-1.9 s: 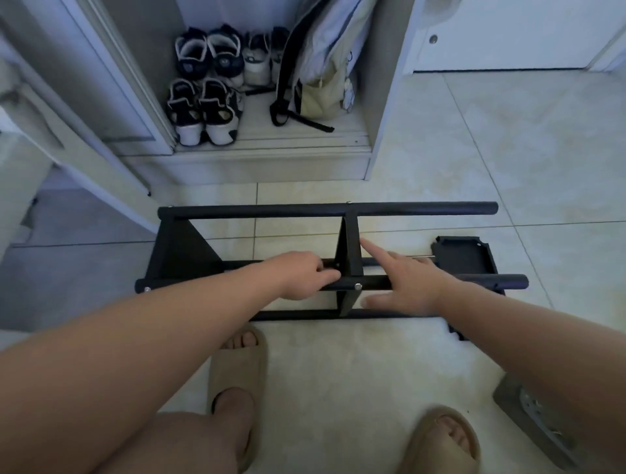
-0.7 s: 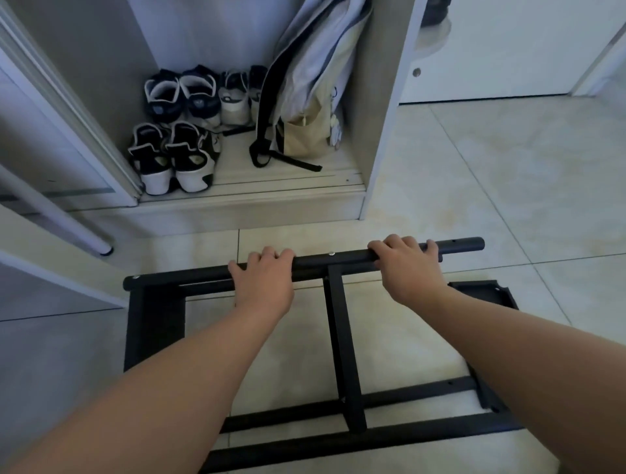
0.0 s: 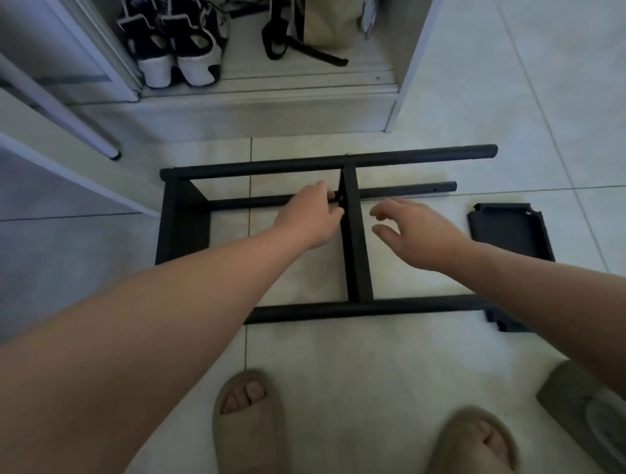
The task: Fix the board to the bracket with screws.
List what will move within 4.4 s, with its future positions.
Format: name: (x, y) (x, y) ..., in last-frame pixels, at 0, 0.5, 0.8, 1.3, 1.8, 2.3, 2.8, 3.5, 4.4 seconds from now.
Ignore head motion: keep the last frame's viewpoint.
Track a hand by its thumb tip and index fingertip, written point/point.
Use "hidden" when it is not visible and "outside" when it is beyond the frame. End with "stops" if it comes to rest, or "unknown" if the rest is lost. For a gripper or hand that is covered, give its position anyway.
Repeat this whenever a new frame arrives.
black metal shelf rack frame: (352, 239) (349, 232) (350, 227) (336, 211) (333, 213) (330, 219) (330, 219) (330, 219) (343, 212)
left hand: (341, 205)/(331, 191) (359, 269)/(359, 277) (361, 263)/(364, 274) (344, 241)/(348, 252) (461, 285)/(465, 235) (597, 403)/(611, 352) (595, 408)/(580, 388) (596, 409)/(596, 404) (491, 310)/(487, 304)
right hand: (374, 224)/(372, 211) (387, 309)/(391, 304) (391, 301)/(395, 298) (373, 275)/(379, 274) (496, 308)/(490, 268) outside (607, 421)/(587, 389) (560, 410)/(548, 391) (579, 342)/(595, 351)

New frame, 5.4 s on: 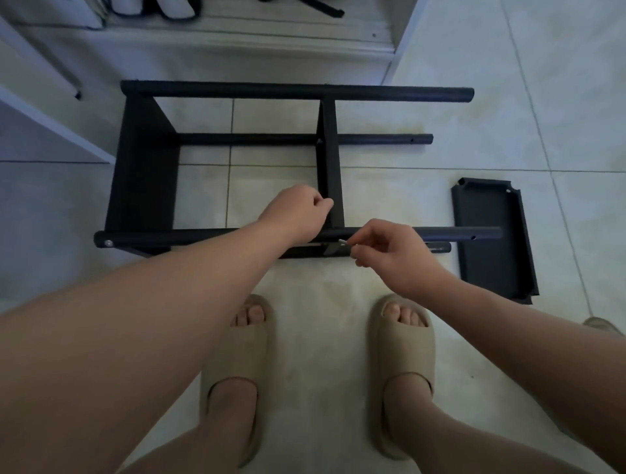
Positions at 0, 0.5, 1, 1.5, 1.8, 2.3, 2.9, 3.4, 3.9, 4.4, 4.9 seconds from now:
left hand: (328, 197)/(315, 222) (333, 206)/(321, 223) (334, 206)/(323, 225) (328, 210)/(313, 218) (332, 209)/(318, 224) (351, 196)/(337, 179) (567, 347)/(542, 327) (562, 365)/(553, 355) (560, 365)/(554, 355) (576, 310)/(582, 344) (415, 237)/(444, 239)
right hand: (354, 250)/(350, 248) (345, 249)/(342, 248) (342, 247)/(339, 249) (344, 243)/(338, 243) (338, 236)/(350, 241) (394, 255)/(395, 237) outside/(624, 344) (573, 386)/(565, 373) (564, 379)/(559, 367) outside (533, 244)/(527, 230)

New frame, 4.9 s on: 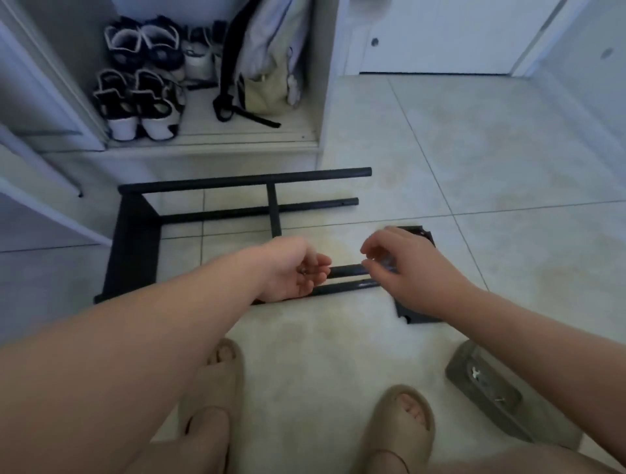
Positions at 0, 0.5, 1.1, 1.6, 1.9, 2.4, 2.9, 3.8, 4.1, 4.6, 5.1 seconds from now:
black metal shelf rack frame: (277, 233) (276, 235) (280, 244) (279, 250) stops
small silver screw: (279, 281) (279, 281) (276, 297) (269, 305) stops
left hand: (311, 268)/(328, 267) (249, 250)/(257, 248) (265, 283)/(274, 286) (264, 293)/(269, 300) (268, 294)/(268, 298) (267, 293)/(270, 293) (266, 297)/(270, 295) (271, 297)/(276, 302) stops
right hand: (364, 261)/(362, 255) (291, 268)/(289, 253) (273, 300)/(292, 293) (265, 305)/(269, 257) stops

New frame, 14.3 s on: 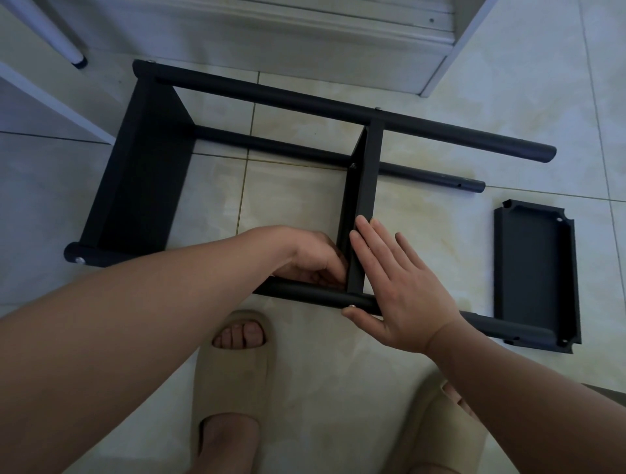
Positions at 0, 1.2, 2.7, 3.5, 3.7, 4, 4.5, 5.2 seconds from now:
left hand: (340, 287)/(349, 285) (345, 284)/(351, 288) (348, 276)/(353, 281) (339, 285)/(352, 280) (345, 279)/(355, 278) (343, 282)/(351, 286) stops

